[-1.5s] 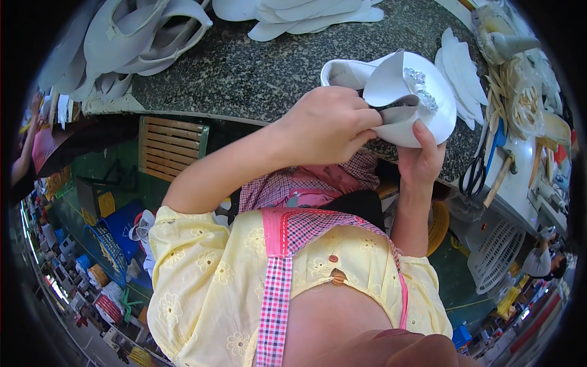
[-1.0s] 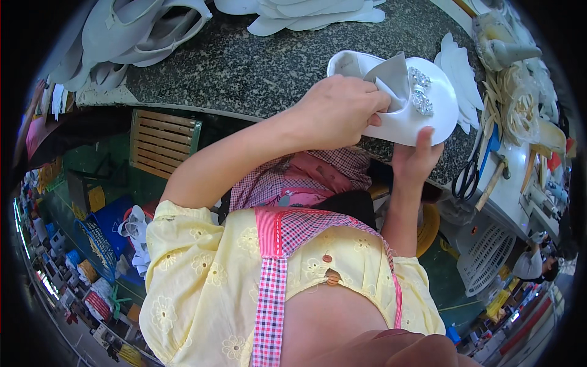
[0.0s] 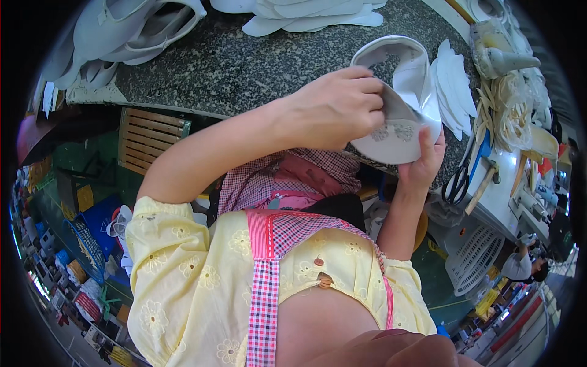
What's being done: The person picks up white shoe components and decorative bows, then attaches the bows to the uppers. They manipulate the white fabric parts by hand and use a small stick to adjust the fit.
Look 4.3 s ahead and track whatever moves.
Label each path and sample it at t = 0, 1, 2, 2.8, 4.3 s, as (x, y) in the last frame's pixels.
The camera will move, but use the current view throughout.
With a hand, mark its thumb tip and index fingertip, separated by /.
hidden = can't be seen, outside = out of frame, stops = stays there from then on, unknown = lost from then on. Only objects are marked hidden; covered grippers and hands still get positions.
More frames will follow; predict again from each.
white shoe upper with sparkly bow: (399, 99) (395, 127) (413, 115) (368, 123) (372, 68)
left hand: (357, 125)/(367, 114) (361, 154)/(364, 138) (386, 141)/(383, 128) (409, 99)/(397, 105) (372, 134)/(383, 117)
right hand: (426, 128)/(419, 106) (403, 139)/(415, 123) (447, 146)/(454, 120) (428, 127)/(403, 89) (386, 141)/(401, 126)

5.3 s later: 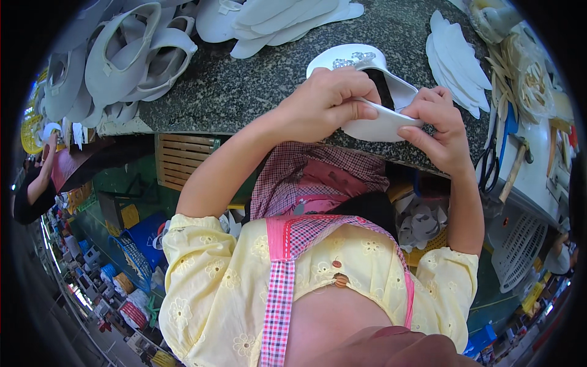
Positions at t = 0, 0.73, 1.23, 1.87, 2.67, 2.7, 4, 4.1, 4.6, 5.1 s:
white shoe upper with sparkly bow: (367, 92) (361, 75) (356, 75) (365, 79) (405, 72) (403, 72) (360, 63) (358, 63) (350, 56) (385, 41)
left hand: (371, 118)/(369, 110) (335, 121)/(350, 101) (329, 120)/(346, 102) (339, 123)/(343, 108) (357, 111)/(365, 100) (357, 111)/(366, 100) (334, 116)/(346, 92) (335, 114)/(340, 93) (330, 114)/(340, 92) (327, 99)/(347, 83)
right hand: (400, 131)/(405, 123) (388, 131)/(378, 105) (382, 125)/(367, 98) (382, 126)/(374, 100) (402, 129)/(393, 98) (402, 129)/(392, 97) (377, 120)/(366, 99) (375, 121)/(368, 103) (370, 106)/(361, 80) (436, 64)/(421, 17)

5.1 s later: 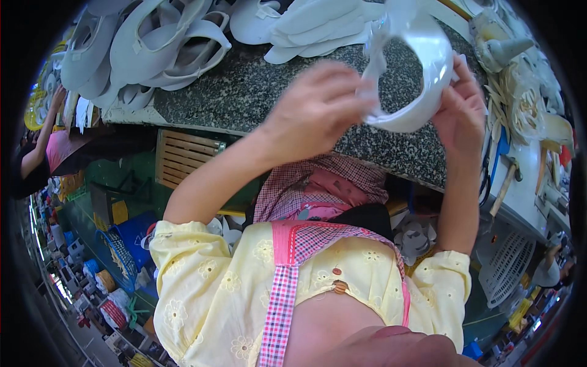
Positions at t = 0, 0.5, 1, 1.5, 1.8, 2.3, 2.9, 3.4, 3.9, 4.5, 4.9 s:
white shoe upper with sparkly bow: (410, 69) (362, 84) (338, 88) (342, 93) (335, 87) (371, 73) (392, 77) (369, 76) (366, 79) (369, 82) (371, 82)
left hand: (353, 112)/(375, 100) (354, 129)/(368, 107) (322, 128)/(337, 108) (327, 158)/(348, 123) (320, 141)/(332, 121) (334, 116)/(352, 97) (362, 98)/(373, 90) (355, 105)/(365, 93) (341, 105)/(352, 100) (328, 119)/(352, 103) (328, 121)/(354, 103)
right hand: (449, 93)/(441, 51) (379, 133)/(374, 122) (369, 134)/(365, 119) (380, 140)/(368, 120) (378, 122)/(369, 110) (416, 87)/(412, 78) (385, 122)/(394, 98) (377, 109)/(380, 101) (379, 116)/(372, 104) (397, 139)/(389, 124) (399, 137)/(392, 117)

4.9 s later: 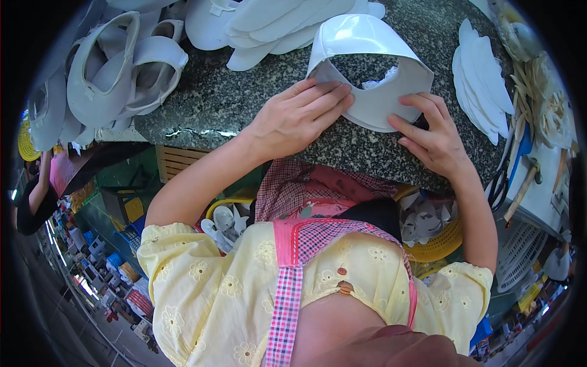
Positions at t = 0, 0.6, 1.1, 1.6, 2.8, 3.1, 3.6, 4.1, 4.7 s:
white shoe upper with sparkly bow: (370, 70) (369, 64) (372, 60) (378, 76) (385, 118) (379, 108) (399, 150) (379, 190) (438, 235)
left hand: (321, 120)/(350, 97) (313, 110)/(340, 89) (304, 103)/(341, 86) (352, 112)/(381, 100) (391, 104)/(387, 95) (372, 71)/(369, 75) (412, 161)/(457, 92) (392, 226)/(384, 209) (400, 173)/(402, 169)
right hand: (406, 134)/(397, 113) (366, 144)/(357, 99) (349, 136)/(350, 106) (425, 97)/(403, 83) (441, 118)/(422, 112) (429, 113)/(412, 112) (434, 179)/(426, 174) (421, 233)/(419, 229) (462, 240)/(466, 236)

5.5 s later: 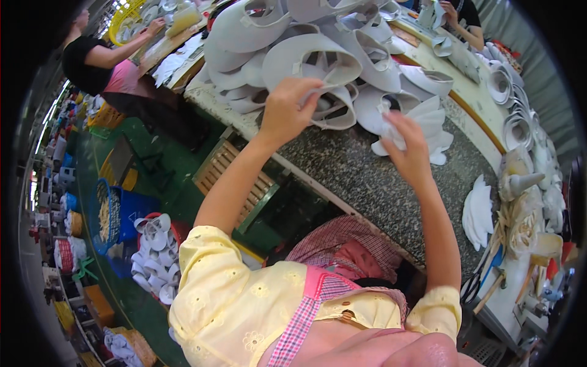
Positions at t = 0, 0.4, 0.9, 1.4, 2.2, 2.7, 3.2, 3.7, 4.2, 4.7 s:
white shoe upper with sparkly bow: (382, 106) (454, 61) (438, 191) (427, 193) (428, 198) (428, 198) (420, 194) (420, 193) (439, 208) (422, 215)
white shoe upper, lining side out: (307, 62) (307, 71) (322, 72) (315, 72) stops
flat white fabric insert: hidden hidden hidden (471, 212) (497, 250) (413, 218) (406, 217) (402, 207) (429, 237) (410, 240)
left hand: (311, 91)/(315, 80) (342, 90)/(340, 85) (372, 104)/(349, 87) (410, 219)/(436, 203) (485, 235)/(496, 210) (405, 211)/(399, 202) (397, 206)/(392, 198) (395, 196)/(413, 178) (411, 235)/(417, 218) (389, 238)/(397, 226)
right hand: (385, 139)/(388, 116) (471, 70)/(461, 64) (423, 185)/(438, 175) (478, 197)/(485, 193) (513, 271)/(523, 250) (427, 224)/(430, 226) (416, 224)/(423, 224) (414, 214)/(427, 218) (452, 232)/(442, 201) (427, 239)/(429, 208)

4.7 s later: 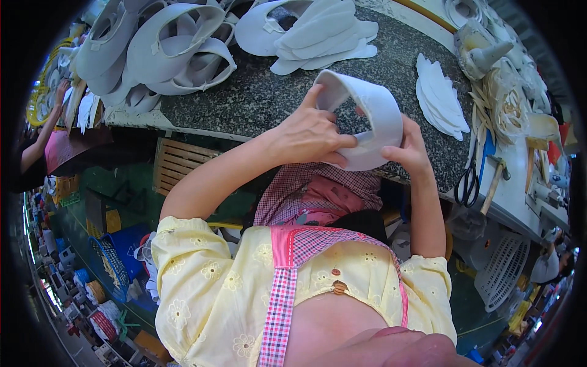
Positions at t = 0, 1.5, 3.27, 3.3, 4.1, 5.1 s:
white shoe upper with sparkly bow: (362, 121) (349, 142) (385, 86) (393, 88) (373, 109) (372, 125)
left hand: (340, 161)/(343, 145) (329, 143)/(336, 134) (344, 39)/(350, 47) (348, 37)/(350, 47) (335, 139)/(342, 124) (303, 157)/(339, 146)
right hand: (383, 149)/(374, 110) (360, 147)/(365, 139) (386, 109)/(389, 104) (394, 111)/(396, 104) (376, 152)/(377, 130) (374, 175)/(376, 130)

